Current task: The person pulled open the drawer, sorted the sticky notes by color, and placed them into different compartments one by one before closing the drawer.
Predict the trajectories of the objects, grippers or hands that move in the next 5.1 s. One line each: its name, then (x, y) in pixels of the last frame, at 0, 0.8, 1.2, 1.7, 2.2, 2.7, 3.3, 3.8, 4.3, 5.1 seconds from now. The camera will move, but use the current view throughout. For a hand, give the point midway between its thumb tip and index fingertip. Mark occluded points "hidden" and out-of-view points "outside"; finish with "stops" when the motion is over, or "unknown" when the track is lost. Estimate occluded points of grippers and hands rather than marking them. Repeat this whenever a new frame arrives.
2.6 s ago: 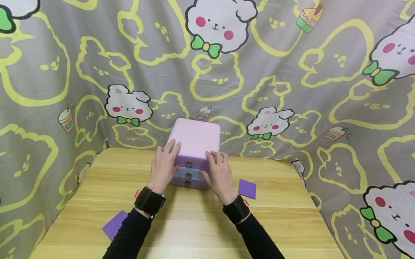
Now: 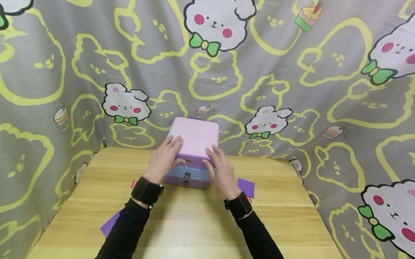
right hand: (204, 156) (205, 157) (198, 171) (185, 194) (185, 193) (184, 193) (186, 192) (186, 192) (186, 196) (186, 205)

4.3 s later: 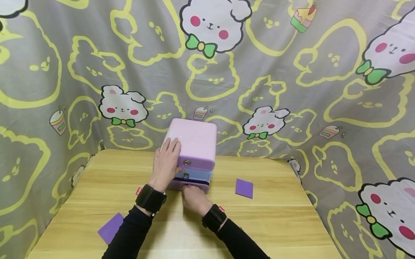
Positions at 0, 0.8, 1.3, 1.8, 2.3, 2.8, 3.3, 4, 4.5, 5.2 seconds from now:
purple plastic drawer: (187, 184) (187, 187) (187, 189) (187, 190) (186, 191) (185, 191) (186, 191) (187, 193) stops
right hand: (185, 197) (184, 206) (183, 209) (183, 211) (182, 215) (185, 208) (187, 208) (185, 211) (188, 200) (218, 178)

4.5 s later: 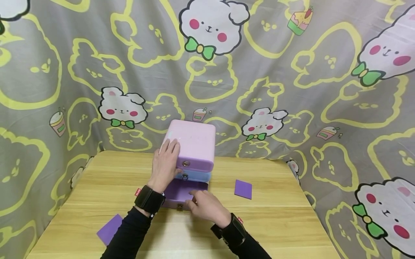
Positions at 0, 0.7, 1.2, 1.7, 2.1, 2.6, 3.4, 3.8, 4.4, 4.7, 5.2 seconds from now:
right hand: (187, 200) (217, 178) (234, 170) (243, 168) (246, 170) (243, 178) (244, 189) (244, 192) (244, 193) (244, 192) (249, 186)

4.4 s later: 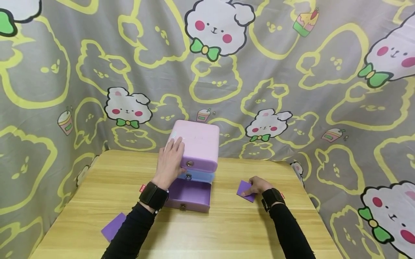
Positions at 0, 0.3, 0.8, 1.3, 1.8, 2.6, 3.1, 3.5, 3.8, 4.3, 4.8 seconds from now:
purple sticky note pad: (246, 191) (246, 190) (248, 189) (249, 177) (244, 162) (227, 157) (206, 170) (198, 178) (194, 185) (192, 189) (190, 193)
right hand: (248, 194) (247, 193) (252, 188) (254, 175) (251, 158) (234, 155) (213, 170) (205, 180) (201, 186) (197, 190) (195, 193)

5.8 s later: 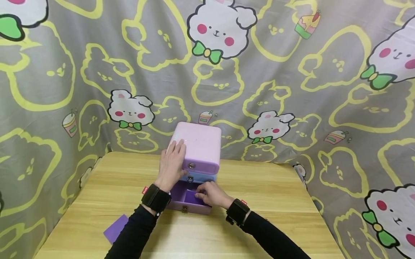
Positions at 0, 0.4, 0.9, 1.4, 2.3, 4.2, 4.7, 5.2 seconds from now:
purple sticky note pad: (117, 229) (117, 229) (117, 229) (117, 229) (117, 229) hidden (151, 241) (169, 241)

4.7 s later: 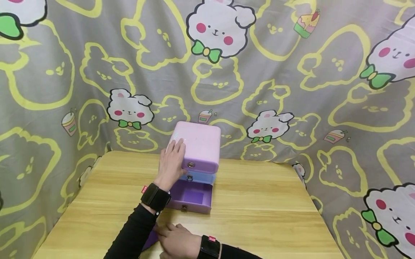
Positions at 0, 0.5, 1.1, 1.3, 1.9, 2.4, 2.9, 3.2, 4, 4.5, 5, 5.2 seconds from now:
purple sticky note pad: (150, 240) (168, 240) (169, 242) (170, 244) (174, 248) (179, 250) (180, 238) (183, 229) (187, 203) (193, 192) stops
right hand: (156, 250) (177, 254) (166, 251) (166, 250) (170, 252) (170, 248) (175, 231) (179, 219) (189, 193) (197, 185) stops

